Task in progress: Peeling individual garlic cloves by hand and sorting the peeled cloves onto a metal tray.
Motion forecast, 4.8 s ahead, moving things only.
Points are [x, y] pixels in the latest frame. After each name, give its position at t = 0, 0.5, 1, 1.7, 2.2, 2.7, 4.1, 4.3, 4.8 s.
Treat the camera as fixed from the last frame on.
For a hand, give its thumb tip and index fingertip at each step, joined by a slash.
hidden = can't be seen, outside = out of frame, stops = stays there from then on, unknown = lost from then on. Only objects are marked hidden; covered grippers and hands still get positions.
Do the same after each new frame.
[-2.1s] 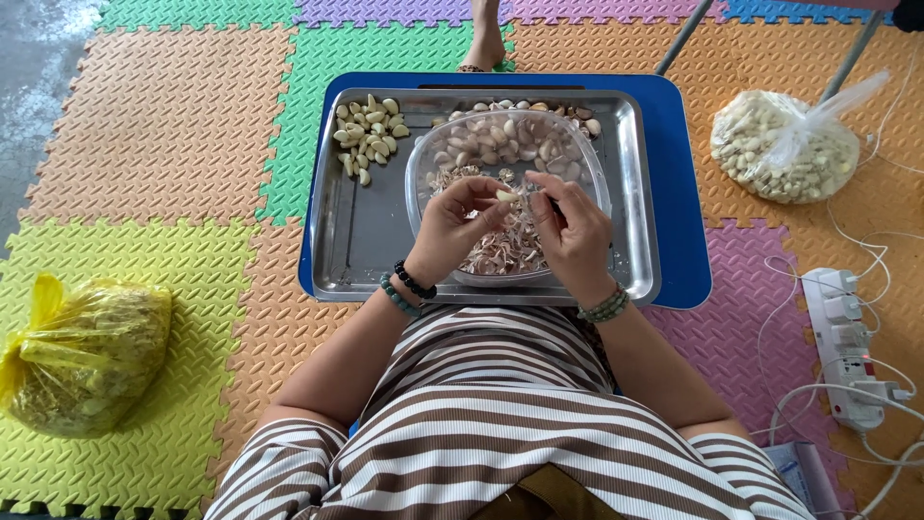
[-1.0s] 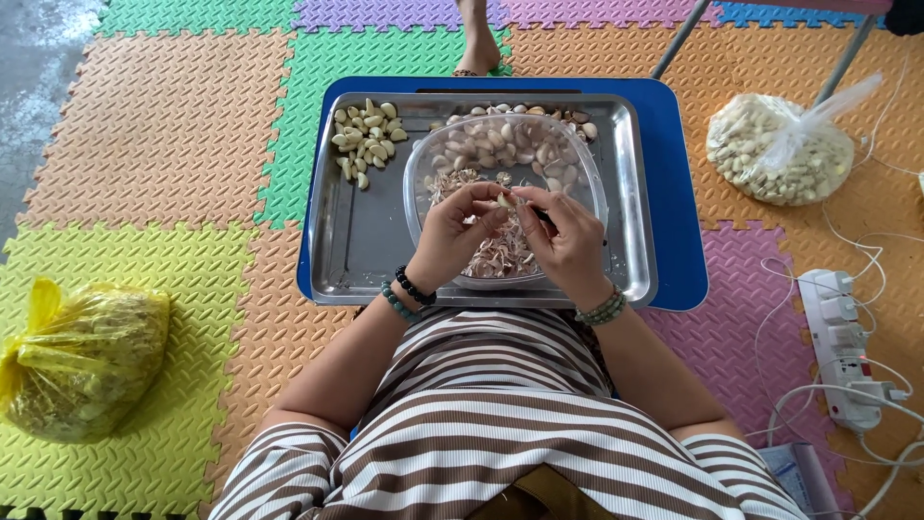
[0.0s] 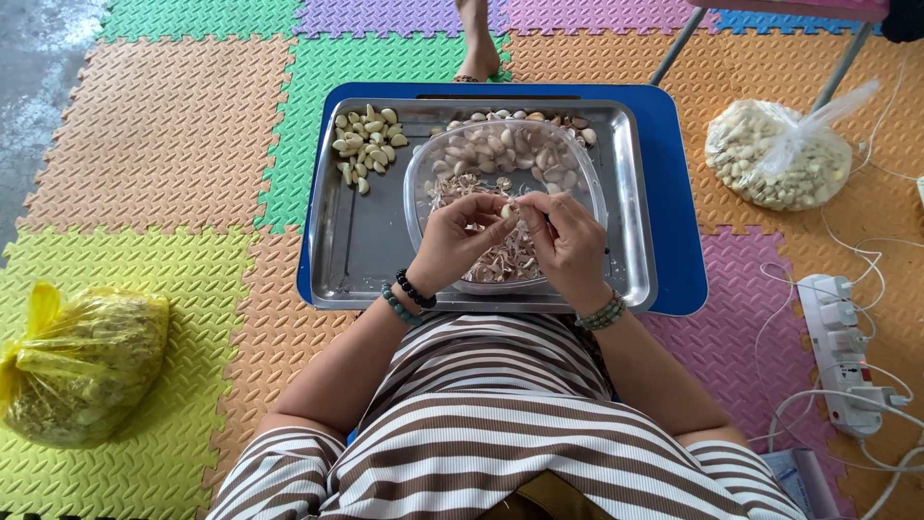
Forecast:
pale garlic clove: [507, 209] [506, 208] [507, 206] [507, 214] [505, 214] [508, 213] [498, 203] [491, 197] [483, 188]
small dark-handled knife: [549, 225] [546, 226] [546, 225] [547, 230] [545, 231] [550, 223] [558, 220] [563, 219] [624, 176]
left hand: [515, 222]/[508, 206] [511, 222]/[505, 202] [507, 219]/[506, 202] [512, 227]/[507, 205] [510, 225]/[505, 205] [512, 223]/[511, 203] [497, 214]/[501, 193] [493, 207]/[495, 187] [480, 194]/[486, 181]
right hand: [526, 207]/[519, 199] [520, 211]/[513, 198] [521, 208]/[514, 196] [519, 211]/[512, 203] [512, 214]/[507, 205] [528, 207]/[519, 201] [538, 204]/[530, 198] [543, 202]/[538, 197] [589, 172]/[596, 160]

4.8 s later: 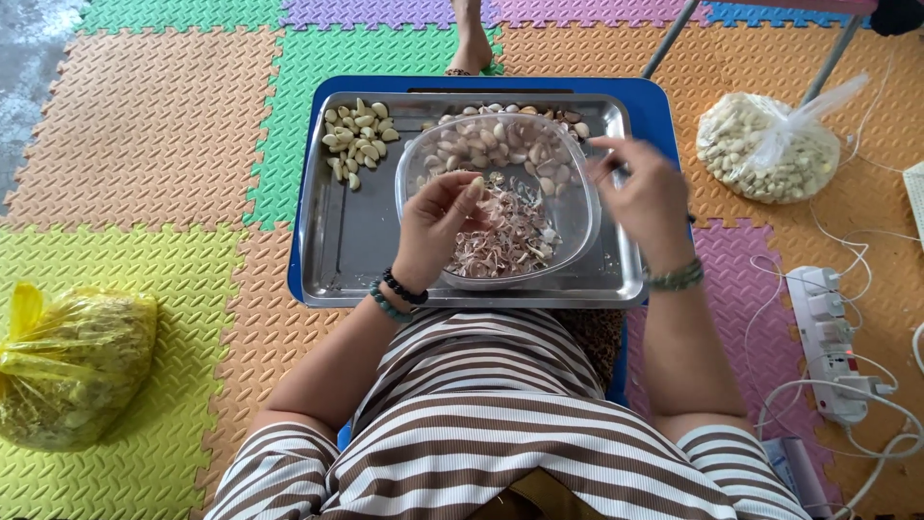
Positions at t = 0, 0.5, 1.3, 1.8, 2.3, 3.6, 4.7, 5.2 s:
pale garlic clove: [476, 182] [354, 148] hidden hidden hidden hidden hidden hidden
garlic clove with pinkish skin: hidden hidden [529, 175] [499, 196] [495, 194] [497, 199] [494, 201] [474, 185]
small dark-handled knife: [618, 169] [598, 175] [566, 184] [532, 205] [536, 217] stops
left hand: [474, 188]/[479, 174] [360, 151]/[350, 148] [452, 194]/[458, 170] [498, 209]/[500, 193] [495, 204]/[491, 185] [493, 212]/[495, 192] [497, 209]/[496, 194] [469, 193]/[473, 173]
right hand: [584, 165]/[590, 152] [561, 195]/[561, 188] [534, 183]/[536, 173] [501, 203]/[503, 195] [504, 203]/[499, 191] [516, 201]/[512, 186] [518, 200]/[509, 192] [515, 203]/[510, 198]

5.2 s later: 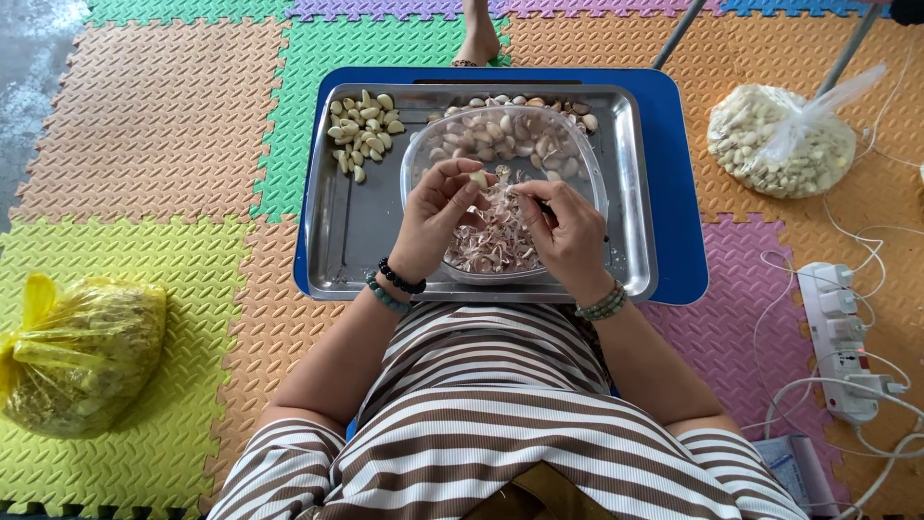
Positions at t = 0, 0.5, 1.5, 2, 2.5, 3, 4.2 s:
garlic clove with pinkish skin: [479, 178] [503, 190] [501, 196] [501, 195] [491, 186] [499, 191] [506, 198]
left hand: [474, 185]/[478, 165] [506, 200]/[504, 176] [509, 206]/[502, 183] [510, 207]/[496, 171] [495, 197]/[487, 164] [504, 205]/[495, 174] [512, 206]/[503, 192]
right hand: [521, 196]/[516, 191] [521, 199]/[516, 187] [519, 199]/[512, 190] [528, 193]/[519, 185] [534, 189]/[527, 175] [519, 198]/[516, 188] [526, 194]/[516, 188]

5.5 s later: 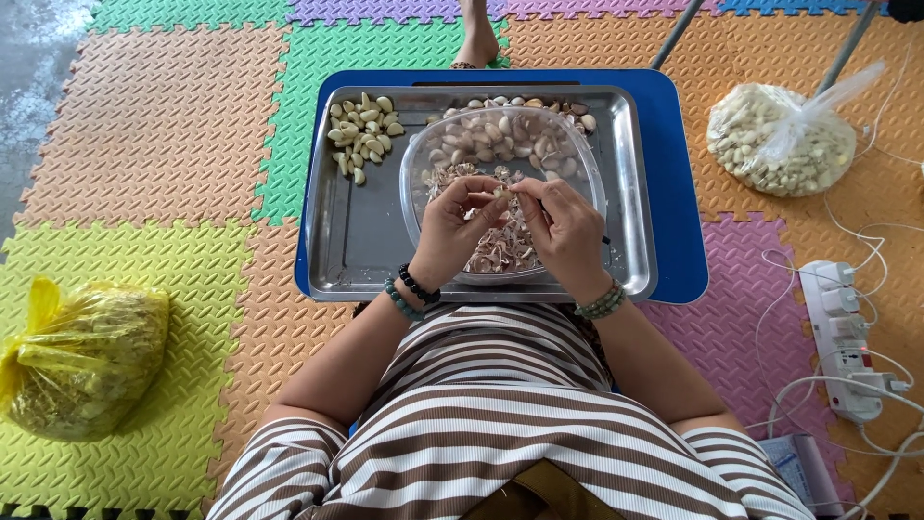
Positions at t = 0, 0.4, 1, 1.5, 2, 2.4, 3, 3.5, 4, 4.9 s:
right hand: [520, 193]/[513, 187] [531, 185]/[522, 180] [519, 198]/[513, 183] [536, 187]/[527, 182] [524, 194]/[514, 185] [523, 196]/[519, 185] [512, 201]/[504, 193] [516, 200]/[509, 195] [510, 202]/[508, 190] [541, 191]/[531, 180]

